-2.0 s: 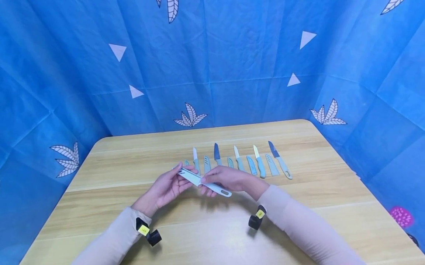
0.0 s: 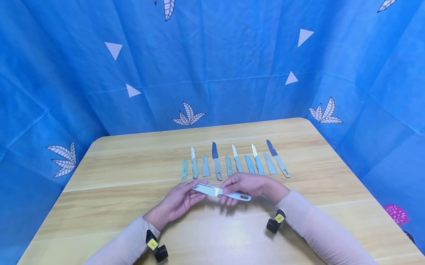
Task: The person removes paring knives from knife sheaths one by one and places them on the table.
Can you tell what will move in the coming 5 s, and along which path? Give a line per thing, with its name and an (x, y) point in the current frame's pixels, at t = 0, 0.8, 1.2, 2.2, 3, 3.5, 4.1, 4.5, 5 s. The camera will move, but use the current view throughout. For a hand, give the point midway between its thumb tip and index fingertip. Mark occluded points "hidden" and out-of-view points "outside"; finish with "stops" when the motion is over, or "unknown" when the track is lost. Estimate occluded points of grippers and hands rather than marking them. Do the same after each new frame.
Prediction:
paring knife with light blue handle: (225, 193) (227, 194) (229, 195) (231, 195) (235, 194) (236, 194) (236, 192) (238, 189) (234, 183)
light blue knife sheath: (205, 189) (206, 190) (205, 190) (203, 189) (199, 187) (196, 186) (192, 184) (187, 182) (183, 181)
left hand: (198, 182) (197, 183) (196, 183) (194, 182) (190, 180) (188, 179) (184, 178) (178, 175) (175, 175)
right hand: (219, 196) (223, 197) (225, 198) (228, 198) (232, 198) (233, 198) (233, 196) (234, 193) (230, 187)

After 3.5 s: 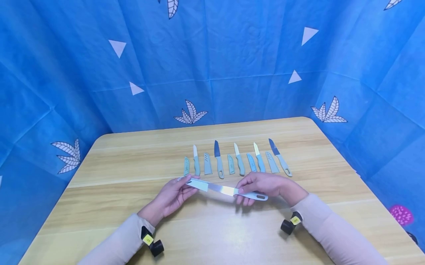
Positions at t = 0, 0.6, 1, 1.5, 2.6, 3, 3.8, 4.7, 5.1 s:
paring knife with light blue handle: (238, 192) (238, 190) (239, 188) (236, 182) (215, 163) (209, 161) (197, 158) (188, 157) (185, 158)
light blue knife sheath: (198, 184) (194, 182) (189, 180) (185, 179) (179, 173) (175, 171) (168, 165) (164, 160) (163, 160)
left hand: (190, 177) (186, 175) (180, 173) (177, 172) (172, 169) (169, 166) (163, 161) (158, 155) (158, 156)
right hand: (235, 196) (235, 194) (236, 192) (232, 185) (211, 166) (205, 163) (193, 159) (184, 158) (180, 160)

